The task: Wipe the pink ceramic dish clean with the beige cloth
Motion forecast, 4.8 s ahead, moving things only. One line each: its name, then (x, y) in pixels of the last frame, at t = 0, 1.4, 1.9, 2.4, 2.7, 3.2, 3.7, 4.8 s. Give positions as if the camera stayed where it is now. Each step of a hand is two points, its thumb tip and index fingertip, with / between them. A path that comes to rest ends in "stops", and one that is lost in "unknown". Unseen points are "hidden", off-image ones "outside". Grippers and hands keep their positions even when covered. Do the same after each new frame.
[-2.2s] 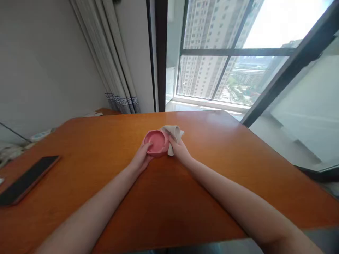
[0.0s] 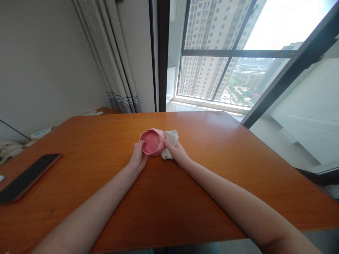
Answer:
pink ceramic dish: (153, 142) (206, 130) (211, 131) stops
beige cloth: (170, 143) (163, 151) (163, 150) (163, 150) (159, 148) (163, 142) (166, 144) (164, 141)
left hand: (147, 140)/(147, 139) (167, 159)/(171, 152) (167, 162)/(171, 158) (162, 149)/(162, 149) (148, 142)/(147, 141) (135, 141)/(129, 135) (165, 154)/(167, 144) (141, 141)/(136, 130)
right hand: (163, 140)/(162, 136) (214, 128)/(211, 125) (221, 127)/(218, 126) (222, 124)/(227, 117) (170, 145)/(166, 136) (182, 143)/(178, 138) (164, 152)/(162, 143) (174, 140)/(179, 134)

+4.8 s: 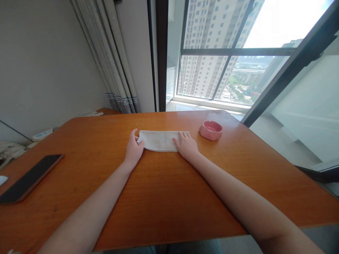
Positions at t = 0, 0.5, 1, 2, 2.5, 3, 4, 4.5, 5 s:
beige cloth: (164, 140) (152, 141) (152, 146) (187, 150) (219, 153) (226, 152) (231, 152) stops
left hand: (142, 141)/(136, 130) (154, 144)/(154, 140) (161, 152)/(163, 150) (151, 142)/(154, 142) (151, 142)/(154, 142) (152, 142)/(155, 142) (164, 154)/(165, 152) (159, 148)/(161, 150) (157, 145)/(159, 147)
right hand: (174, 139)/(179, 133) (161, 152)/(161, 146) (165, 151)/(162, 144) (192, 152)/(191, 151) (223, 149)/(222, 146) (221, 133)/(224, 133) (166, 154)/(164, 155) (195, 130)/(196, 123) (204, 134)/(212, 138)

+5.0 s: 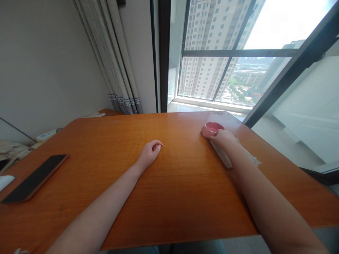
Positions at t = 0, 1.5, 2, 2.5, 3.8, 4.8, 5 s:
pink ceramic dish: (212, 131) (116, 133) (112, 138) stops
beige cloth: (235, 153) (235, 153) (235, 153) (214, 155) (95, 169) (93, 171) (93, 171)
left hand: (160, 146)/(162, 147) (124, 137)/(122, 139) (121, 139)/(119, 139) (145, 137)/(144, 129) (88, 177)/(94, 165) (171, 147)/(173, 146) (171, 147)/(173, 146)
right hand: (207, 135)/(215, 138) (175, 147)/(174, 141) (187, 140)/(184, 138) (196, 137)/(201, 138) (190, 136)/(186, 136) (173, 144)/(169, 138) (170, 144)/(170, 143)

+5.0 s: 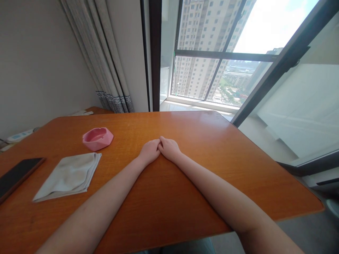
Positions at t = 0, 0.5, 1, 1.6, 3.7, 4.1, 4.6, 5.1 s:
pink ceramic dish: (98, 138) (98, 138) (98, 138) (99, 138) (156, 142) (155, 142) stops
beige cloth: (70, 176) (70, 176) (70, 176) (70, 176) (97, 171) (152, 136) (161, 140) (162, 142)
left hand: (161, 147)/(163, 146) (161, 148)/(164, 147) (156, 141)/(158, 138) (110, 141)/(104, 142) (94, 165)/(93, 160) (141, 131)/(145, 130) (148, 141)/(148, 136) (147, 140)/(144, 132)
right hand: (160, 144)/(160, 144) (160, 144)/(161, 146) (162, 143)/(161, 144) (164, 143)/(161, 144) (167, 133)/(164, 138) (171, 123)/(155, 133) (162, 147)/(157, 145) (158, 151)/(157, 149)

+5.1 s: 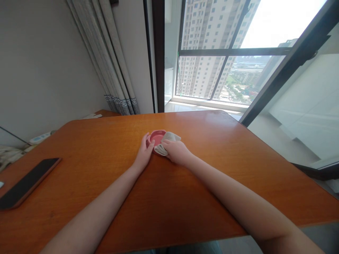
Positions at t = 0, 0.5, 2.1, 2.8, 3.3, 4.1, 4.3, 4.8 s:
left hand: (153, 141)/(150, 133) (148, 146)/(146, 128) (153, 144)/(143, 134) (155, 147)/(147, 130) (155, 146)/(146, 132) (154, 144)/(145, 137) (156, 144)/(148, 133) (158, 146)/(151, 141)
right hand: (164, 152)/(163, 150) (165, 147)/(160, 147) (162, 150)/(158, 148) (167, 145)/(165, 146) (167, 146)/(163, 145) (162, 149)/(159, 148) (167, 145)/(164, 145) (167, 144)/(165, 145)

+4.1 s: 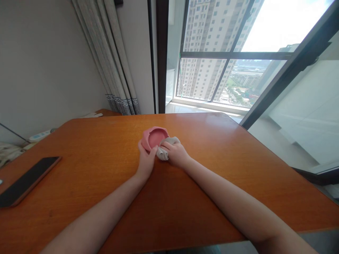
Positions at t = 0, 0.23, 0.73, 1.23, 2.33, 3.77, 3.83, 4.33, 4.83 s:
beige cloth: (167, 148) (170, 144) (171, 143) (169, 144) (165, 142) (158, 152) (161, 151) (161, 148) (168, 146)
left hand: (155, 146)/(146, 138) (158, 146)/(150, 134) (159, 147)/(153, 142) (156, 144)/(145, 132) (151, 142)/(148, 142) (148, 138)/(156, 142) (147, 137)/(157, 140) (149, 139)/(152, 138) (152, 138)/(152, 135)
right hand: (163, 150)/(160, 149) (168, 147)/(165, 147) (168, 145)/(166, 146) (167, 146)/(165, 147) (166, 149)/(159, 140) (159, 156)/(151, 147) (160, 154)/(154, 148) (160, 156)/(155, 146) (166, 151)/(165, 152)

